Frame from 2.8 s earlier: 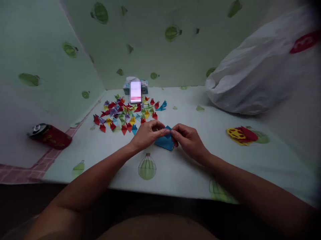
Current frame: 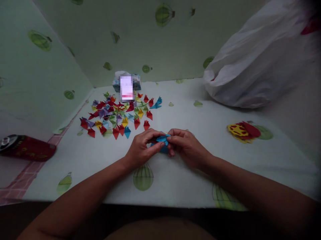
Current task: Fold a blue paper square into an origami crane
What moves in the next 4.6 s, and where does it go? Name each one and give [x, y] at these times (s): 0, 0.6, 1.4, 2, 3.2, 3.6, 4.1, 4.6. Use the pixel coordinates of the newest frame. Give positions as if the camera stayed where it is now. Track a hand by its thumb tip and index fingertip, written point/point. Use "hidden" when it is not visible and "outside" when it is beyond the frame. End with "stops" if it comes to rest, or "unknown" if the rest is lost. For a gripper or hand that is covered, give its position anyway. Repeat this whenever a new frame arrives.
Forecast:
left hand: [165, 143]/[166, 137] [162, 140]/[162, 138] [163, 139]/[161, 140] [160, 138]/[159, 136] [162, 139]/[161, 141] [163, 137]/[161, 140] [161, 136]/[160, 139] [164, 138]/[160, 139]
right hand: [165, 139]/[170, 142] [164, 140]/[166, 141] [166, 138]/[168, 143] [165, 132]/[165, 137] [167, 139]/[163, 142] [167, 141]/[161, 143] [164, 137]/[166, 139] [164, 140]/[165, 141]

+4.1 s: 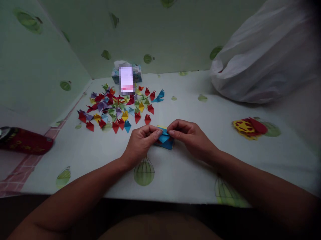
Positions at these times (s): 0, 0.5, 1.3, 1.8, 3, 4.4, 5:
right hand: [167, 132]/[168, 134] [167, 135]/[168, 136] [166, 137]/[167, 133] [167, 136]/[168, 133] [168, 139]/[169, 136] [165, 135]/[168, 137] [166, 133]/[170, 135]

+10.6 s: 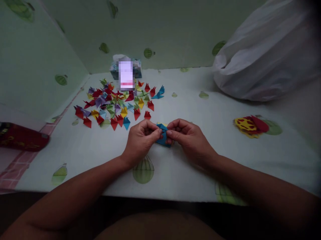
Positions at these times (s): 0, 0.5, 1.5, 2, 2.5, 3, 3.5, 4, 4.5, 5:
left hand: [164, 130]/[157, 132] [164, 130]/[159, 123] [168, 133]/[163, 132] [165, 129]/[161, 130] [167, 130]/[162, 132] [167, 133]/[161, 133] [166, 132]/[160, 132] [168, 133]/[162, 133] [165, 134]/[163, 131] [167, 133]/[161, 130]
right hand: [164, 131]/[168, 130] [167, 132]/[168, 129] [168, 135]/[171, 130] [164, 132]/[167, 134] [164, 132]/[169, 135] [165, 134]/[171, 139] [166, 132]/[169, 132] [167, 134]/[169, 131] [170, 134]/[171, 132] [170, 128]/[169, 128]

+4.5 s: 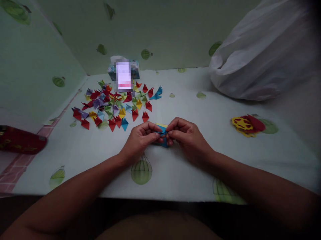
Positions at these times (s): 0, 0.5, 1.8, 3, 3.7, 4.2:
left hand: [162, 134]/[160, 132] [164, 134]/[159, 130] [166, 135]/[159, 140] [162, 130]/[157, 136] [162, 131]/[157, 138] [165, 130]/[161, 135]
right hand: [168, 134]/[168, 132] [167, 128]/[167, 128] [165, 128]/[170, 138] [161, 137]/[167, 143] [160, 139]/[167, 145] [161, 135]/[169, 141]

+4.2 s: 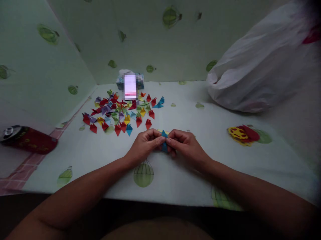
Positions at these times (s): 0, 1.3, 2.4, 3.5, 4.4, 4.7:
left hand: [167, 136]/[163, 140] [163, 138]/[158, 133] [165, 140]/[162, 137] [162, 135]/[161, 134] stops
right hand: [163, 140]/[170, 146] [166, 139]/[170, 142] [165, 140]/[168, 138] [165, 139]/[167, 136] stops

